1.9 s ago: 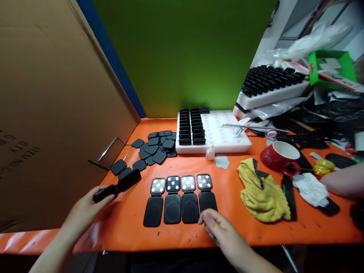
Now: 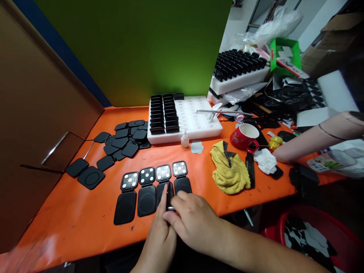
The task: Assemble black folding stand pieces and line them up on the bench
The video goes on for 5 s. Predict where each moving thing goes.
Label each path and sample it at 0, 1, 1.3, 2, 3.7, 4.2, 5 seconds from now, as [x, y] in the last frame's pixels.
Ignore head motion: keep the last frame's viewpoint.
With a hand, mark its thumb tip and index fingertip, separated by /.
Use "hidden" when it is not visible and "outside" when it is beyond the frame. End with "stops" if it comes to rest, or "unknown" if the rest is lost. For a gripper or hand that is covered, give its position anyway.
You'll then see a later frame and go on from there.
black folding stand piece: [169, 199] [160, 208] [157, 212] [164, 242] [196, 176] stops
black folding stand piece: [86, 174] [86, 174] [86, 174] [86, 174] [86, 174] [80, 173] [108, 189]
thin metal tool: [172, 209] [181, 205] [172, 203] hidden hidden hidden [191, 180]
left hand: [175, 214]/[170, 191] [176, 224]/[174, 199] [165, 210]/[167, 197] [164, 247]/[177, 219] [214, 200]/[211, 178] [101, 170]/[73, 172] [103, 186]/[130, 171]
right hand: [167, 214]/[173, 216] [173, 208]/[181, 215] [171, 203]/[168, 211] [176, 214]/[181, 226] [212, 164]/[211, 168] unknown

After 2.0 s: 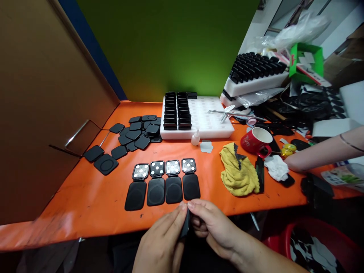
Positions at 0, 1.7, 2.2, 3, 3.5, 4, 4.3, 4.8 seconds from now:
black folding stand piece: [185, 224] [211, 171] stops
black folding stand piece: [101, 160] [101, 160] [101, 158] [132, 175] [181, 184] [186, 190] stops
thin metal tool: hidden hidden hidden [202, 176] [189, 176] [193, 182] stops
left hand: [175, 234]/[189, 210] [222, 198]/[221, 177] [117, 157]/[92, 156] [123, 170]/[146, 160] [185, 199]/[182, 176] [188, 206]/[188, 181] [191, 208]/[192, 183] [193, 203]/[192, 183]
right hand: [189, 204]/[192, 216] [223, 163]/[221, 167] unknown

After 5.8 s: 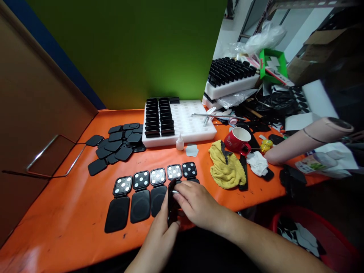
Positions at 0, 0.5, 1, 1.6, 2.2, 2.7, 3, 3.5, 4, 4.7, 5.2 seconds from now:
black folding stand piece: [172, 202] [170, 216] [173, 201] [174, 204] [177, 212] [182, 217] [175, 205] [173, 204] [180, 214] [180, 213] [196, 220]
thin metal tool: [176, 193] [179, 192] [176, 205] [177, 202] [185, 202] [191, 203] [186, 198] hidden hidden hidden hidden
left hand: [176, 217]/[171, 189] [175, 223]/[177, 197] [178, 213]/[172, 187] [179, 219]/[172, 187] [182, 232]/[174, 195] [183, 229]/[182, 200] [179, 212]/[177, 193] [173, 210]/[177, 194] [173, 226]/[184, 205] [176, 220]/[183, 205] [189, 229]/[204, 216]
right hand: [176, 195]/[176, 200] [177, 194]/[174, 200] [172, 212]/[178, 211] [178, 202]/[177, 207] [181, 196]/[177, 206] [181, 200]/[188, 210] [187, 188]/[182, 202] [181, 198]/[178, 207] [187, 196]/[191, 210] [187, 199]/[188, 213] [204, 199]/[202, 215]

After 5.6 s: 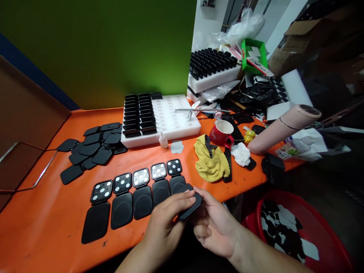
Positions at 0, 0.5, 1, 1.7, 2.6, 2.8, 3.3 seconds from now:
black folding stand piece: [189, 204] [187, 185] [193, 172] [193, 172] [192, 178] stops
thin metal tool: hidden [210, 181] hidden hidden [240, 227] [239, 229] [242, 239]
left hand: [182, 213]/[196, 202] [185, 181]/[187, 172] [206, 183]/[206, 163] [207, 194]/[204, 172] [222, 268]/[224, 252] outside/[224, 256] [216, 263]/[220, 254]
right hand: [196, 189]/[194, 196] [206, 170]/[207, 181] [213, 150]/[210, 156] [211, 157]/[207, 159] [233, 226]/[236, 226] [232, 229]/[235, 226] [238, 219]/[236, 232]

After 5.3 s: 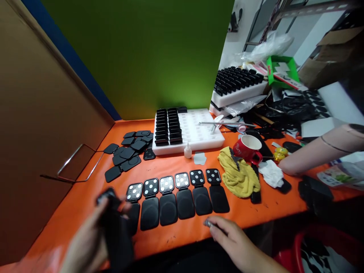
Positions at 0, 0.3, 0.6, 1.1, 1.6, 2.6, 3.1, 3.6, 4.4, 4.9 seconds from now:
black folding stand piece: [115, 226] [181, 244] [188, 217] [187, 218] [186, 212] [188, 224] [186, 228] [183, 231] [173, 231] [191, 257]
thin metal tool: [210, 224] [199, 229] [196, 224] [193, 216] [193, 221] [194, 232] [199, 224] [200, 228] [203, 236] [207, 257]
left hand: [127, 209]/[136, 208] [186, 254]/[190, 235] [187, 241]/[187, 211] [187, 245]/[185, 210] [188, 237]/[181, 206] [191, 246]/[187, 214] [182, 254]/[188, 220] [187, 251]/[183, 217] [180, 231]/[187, 228] [178, 270]/[194, 239]
right hand: [210, 228]/[204, 229] [199, 229]/[193, 231] [195, 217]/[194, 222] [188, 226]/[193, 224] [187, 226]/[191, 229] [188, 234]/[192, 241] [194, 225]/[197, 235] [190, 233]/[189, 245] [194, 218]/[189, 231] [194, 236]/[198, 253]

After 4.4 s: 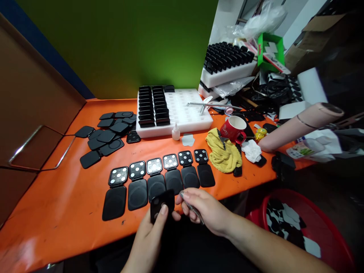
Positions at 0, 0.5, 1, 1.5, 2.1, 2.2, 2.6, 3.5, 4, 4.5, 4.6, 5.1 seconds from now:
black folding stand piece: [162, 207] [180, 227] [163, 208] [174, 226] [88, 206] [93, 204] stops
black folding stand piece: [101, 154] [101, 154] [101, 154] [101, 154] [101, 154] [101, 154] [100, 150] [154, 199] [160, 195] [161, 191] [161, 191] [167, 203]
thin metal tool: [191, 207] [195, 224] [190, 220] [194, 238] [166, 210] [169, 206] [179, 204] [158, 187] [164, 187] hidden hidden hidden
left hand: [169, 206]/[176, 203] [167, 239]/[183, 211] [170, 207]/[174, 214] [169, 237]/[179, 217] [90, 182]/[83, 175] [95, 178]/[87, 169] [92, 162]/[95, 152] [154, 193]/[156, 179] [163, 207]/[159, 182] [168, 203]/[162, 183] [168, 201]/[160, 181] [172, 214]/[163, 187]
right hand: [183, 193]/[178, 205] [183, 208]/[187, 222] [183, 203]/[178, 219] [180, 207]/[181, 224] [162, 190]/[157, 208] [164, 188]/[160, 204] [171, 188]/[169, 200] [160, 189]/[155, 189] [164, 190]/[167, 194] [160, 197]/[164, 201] [160, 197]/[165, 201] [169, 189]/[168, 199]

